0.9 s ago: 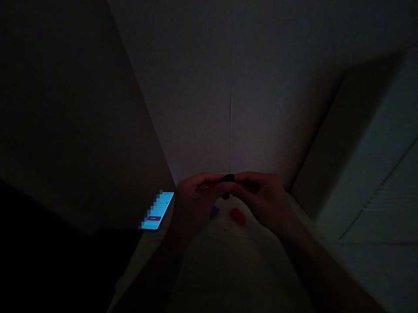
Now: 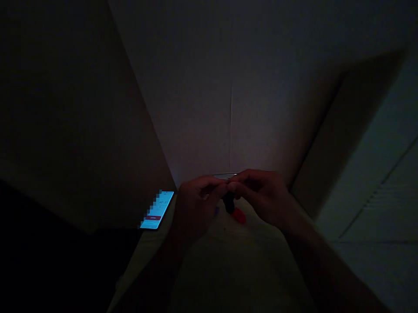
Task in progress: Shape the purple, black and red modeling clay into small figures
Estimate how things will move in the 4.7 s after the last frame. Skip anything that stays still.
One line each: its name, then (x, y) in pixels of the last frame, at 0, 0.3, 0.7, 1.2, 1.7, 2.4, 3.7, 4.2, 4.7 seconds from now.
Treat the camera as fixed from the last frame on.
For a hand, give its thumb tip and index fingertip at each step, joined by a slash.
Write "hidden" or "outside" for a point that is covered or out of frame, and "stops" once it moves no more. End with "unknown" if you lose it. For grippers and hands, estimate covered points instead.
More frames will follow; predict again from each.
black modeling clay: (229, 197) (231, 195) (227, 192) (225, 185) (228, 182) (230, 190) (224, 179) stops
left hand: (229, 184)/(231, 190) (227, 183)/(231, 190) (224, 179)/(226, 186) (219, 176)/(221, 182) (222, 172)/(222, 176) (228, 178)/(225, 188) (228, 182)/(229, 185) (223, 180)/(229, 188) (221, 178)/(225, 190)
right hand: (226, 186)/(227, 187) (229, 174)/(230, 192) (223, 185)/(230, 185) (220, 187)/(224, 186) (229, 177)/(230, 189) (229, 180)/(227, 193) (224, 183)/(227, 188) (229, 176)/(230, 184) (227, 180)/(227, 189)

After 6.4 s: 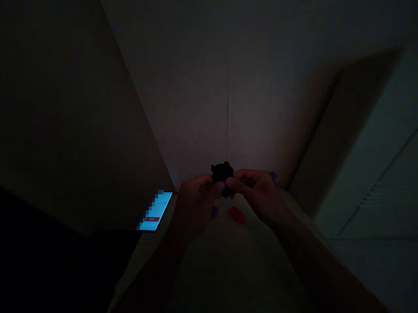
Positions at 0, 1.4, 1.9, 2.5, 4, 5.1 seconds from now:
black modeling clay: (223, 177) (226, 175) (222, 172) (226, 170) (221, 188) (225, 179)
left hand: (224, 182)/(224, 188) (229, 187)/(226, 179) (226, 179)/(224, 184) (232, 184)/(225, 183) (223, 173)/(211, 164) (223, 180)/(218, 180)
right hand: (223, 181)/(227, 187) (230, 188)/(230, 191) (224, 181)/(228, 189) (221, 185)/(225, 191) (217, 206)/(219, 160) (225, 186)/(222, 180)

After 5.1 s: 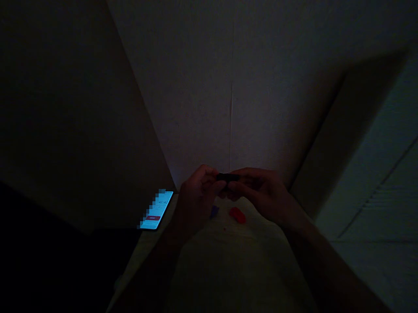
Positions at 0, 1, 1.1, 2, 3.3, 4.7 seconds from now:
left hand: (225, 180)/(220, 180) (230, 185)/(223, 176) (232, 185)/(224, 177) (226, 179)/(224, 174) (227, 183)/(228, 180) (234, 185)/(228, 174)
right hand: (227, 186)/(224, 180) (227, 188)/(227, 178) (228, 189)/(228, 178) (230, 181)/(228, 172) (227, 190)/(224, 175) (234, 175)/(233, 174)

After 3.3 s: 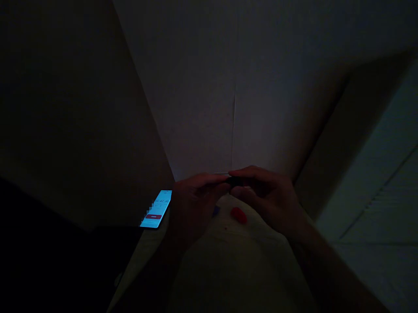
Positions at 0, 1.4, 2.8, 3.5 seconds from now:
black modeling clay: (234, 182) (233, 178) (231, 181) (213, 192)
left hand: (230, 183)/(232, 180) (237, 185)/(232, 174) (228, 180)/(216, 168) (207, 166)/(228, 170)
right hand: (230, 191)/(228, 175) (238, 175)/(236, 175) (223, 190)/(222, 176) (216, 197)/(212, 195)

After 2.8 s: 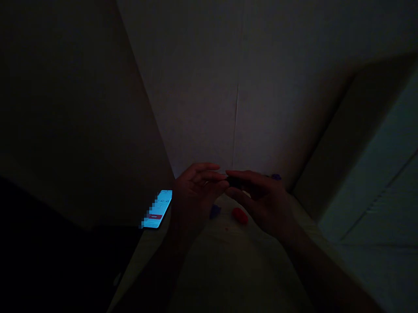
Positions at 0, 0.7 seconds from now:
black modeling clay: (234, 182) (215, 192)
left hand: (231, 181)/(218, 168) (210, 166)/(230, 170)
right hand: (226, 191)/(225, 177) (218, 198)/(214, 196)

